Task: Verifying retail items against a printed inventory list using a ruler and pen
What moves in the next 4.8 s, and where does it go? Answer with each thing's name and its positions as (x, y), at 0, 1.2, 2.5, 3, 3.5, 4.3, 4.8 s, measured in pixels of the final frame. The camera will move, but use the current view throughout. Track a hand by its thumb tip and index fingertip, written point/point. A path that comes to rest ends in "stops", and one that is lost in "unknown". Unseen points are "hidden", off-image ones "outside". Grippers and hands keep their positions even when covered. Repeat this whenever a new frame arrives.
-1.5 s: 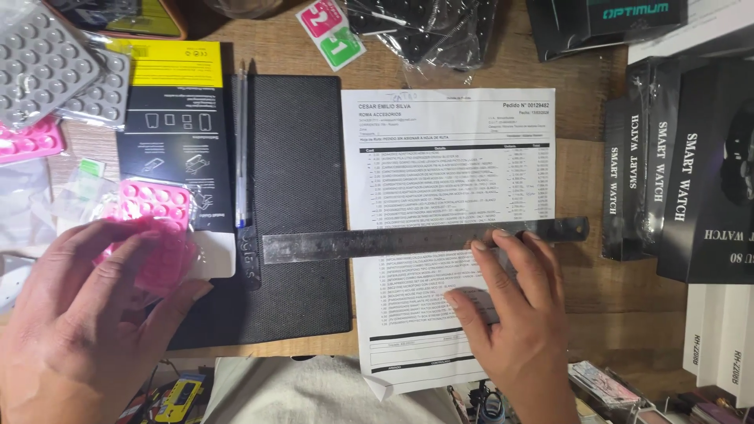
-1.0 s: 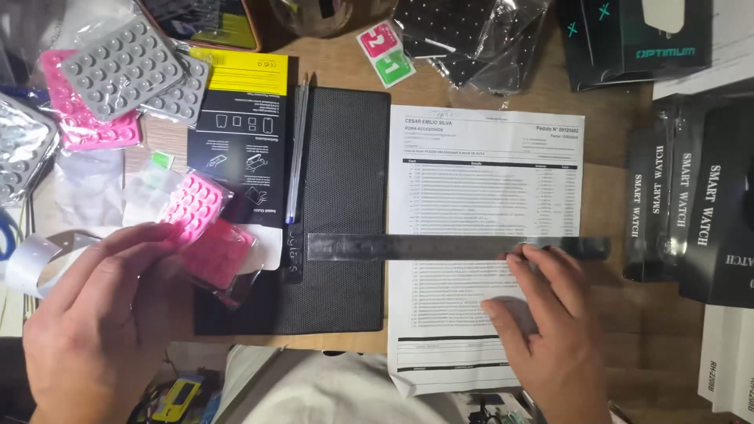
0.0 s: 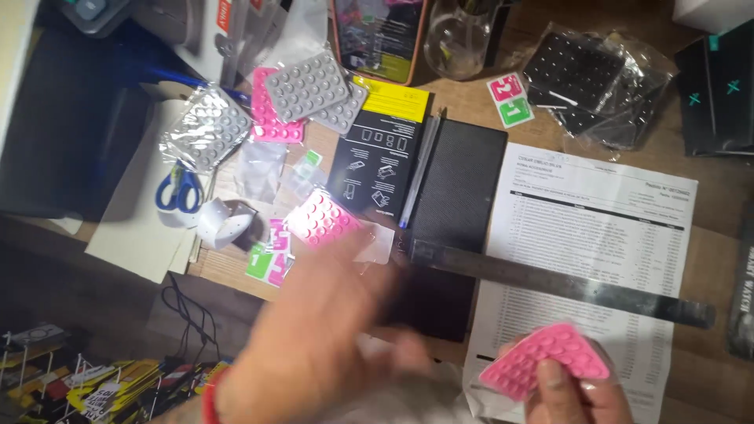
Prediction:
pink suction pad: (544, 360) (530, 406) hidden hidden hidden hidden hidden
pink suction pad: (322, 221) outside hidden hidden hidden hidden hidden
pink suction pad: (275, 112) hidden hidden (587, 80) stops
pair of bagged grey suction pads: (316, 90) (323, 74) (334, 96) stops
left hand: (403, 353)/(407, 279) (255, 104)/(288, 60) (363, 335)/(353, 286) (497, 353)/(488, 285) (497, 342)/(486, 285) stops
right hand: (542, 366)/(534, 336) outside/(552, 413) unknown

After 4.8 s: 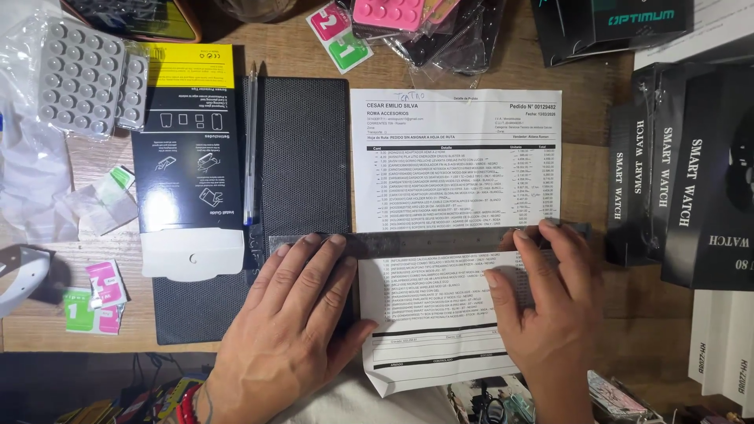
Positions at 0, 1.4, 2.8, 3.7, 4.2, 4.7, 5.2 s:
clear ballpoint pen: (250, 147) (250, 147) (250, 147) (250, 147) (364, 211) (493, 283) (639, 364)
pair of bagged grey suction pads: (92, 78) (111, 71) outside (179, 84) outside outside hidden
bagged grey suction pad: outside outside (4, 202) hidden hidden hidden hidden
left hand: (375, 323)/(352, 264) (134, 85)/(88, 72) outside unknown
right hand: (492, 271)/(517, 238) (495, 274)/(522, 242) (502, 262)/(521, 237) (510, 273)/(530, 246) (514, 275)/(533, 246) (521, 330)/(552, 301) (604, 334)/(581, 294)

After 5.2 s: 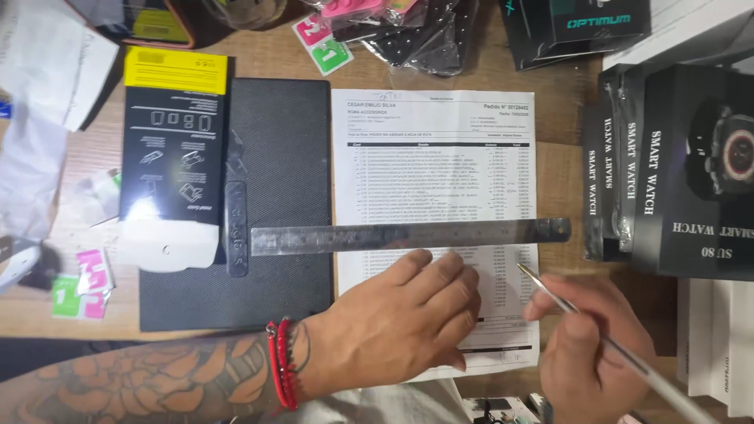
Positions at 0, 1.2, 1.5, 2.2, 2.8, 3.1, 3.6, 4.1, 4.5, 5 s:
metal ruler: (410, 236) (400, 237) (399, 238) (390, 237) (400, 238) stops
clear ballpoint pen: (613, 347) (462, 227) (469, 226) (460, 235) (580, 243) (578, 249) (578, 248) (592, 266) (569, 290) (586, 281)
left hand: (477, 358)/(466, 303) (451, 340)/(451, 286) (450, 344)/(454, 283) (450, 327)/(455, 283) (454, 352)/(464, 273) (452, 352)/(465, 271) (453, 353)/(465, 273) (453, 350)/(464, 264) stops
right hand: (576, 315)/(556, 280) (390, 208)/(392, 203) (394, 208)/(396, 205) (384, 215)/(387, 212) (515, 229)/(526, 227) (509, 232)/(518, 228) (511, 228)/(522, 225) (554, 248)/(559, 235) (548, 260)/(553, 243) (532, 244)/(544, 244)

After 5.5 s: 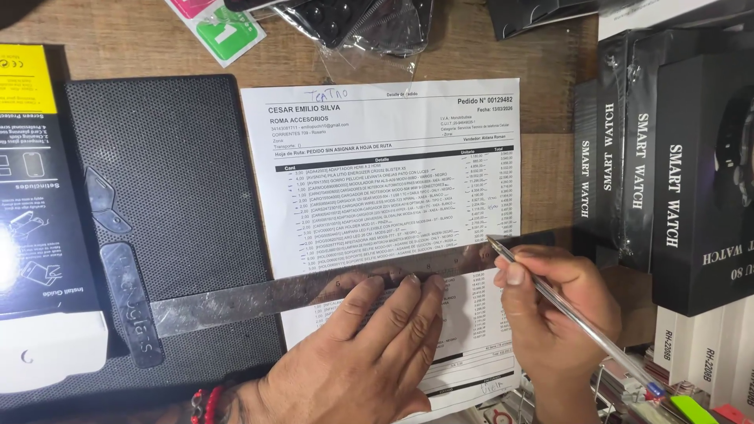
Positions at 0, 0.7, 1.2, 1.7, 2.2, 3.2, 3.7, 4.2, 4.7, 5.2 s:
metal ruler: (358, 279) (360, 282) (382, 265) (385, 264) (386, 266) (389, 261) (336, 331) stops
clear ballpoint pen: (577, 318) (585, 327) (573, 259) hidden hidden hidden hidden hidden (556, 171) (556, 171)
pink suction pad: hidden hidden outside outside outside outside (461, 38) (251, 167) outside outside
pair of bagged grey suction pads: hidden hidden outside outside outside outside (444, 16) hidden hidden hidden
bunch of bagged black suction pads with yellow backing: (363, 21) (363, 21) (363, 21) (363, 21) (348, 6) outside (444, 81) (259, 265) (242, 85) (269, 121)
left hand: (428, 401)/(437, 309) (428, 401)/(433, 313) (425, 404)/(430, 323) (425, 411)/(433, 321) (422, 412)/(430, 319) (427, 411)/(426, 338) outside/(276, 377) unknown
right hand: (516, 268)/(526, 266) (539, 287)/(553, 264) (513, 282)/(566, 218) (361, 190)/(395, 36) (292, 14)/outside outside (433, 129)/(482, 14) (309, 271)/(307, 200) (220, 117)/(231, 55) (314, 101)/outside

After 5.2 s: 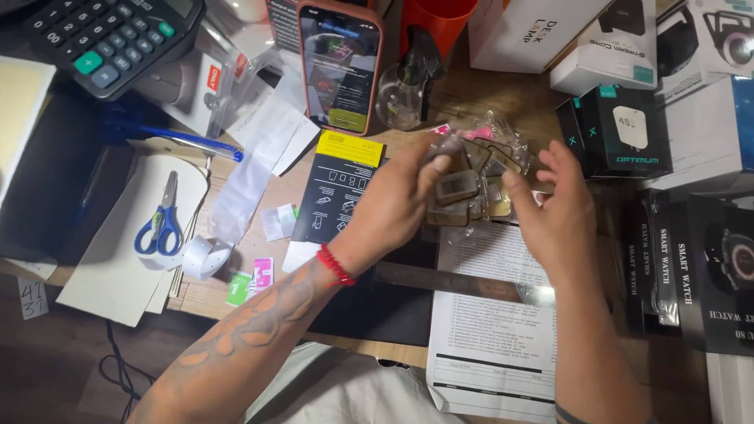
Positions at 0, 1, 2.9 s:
bunch of bagged black suction pads with yellow backing: (477, 183) (454, 174) (422, 181)
left hand: (444, 164)/(444, 142) (413, 237)/(436, 189) outside
right hand: (510, 174)/(549, 146) (511, 283)/(524, 256) (395, 353)/(403, 331)

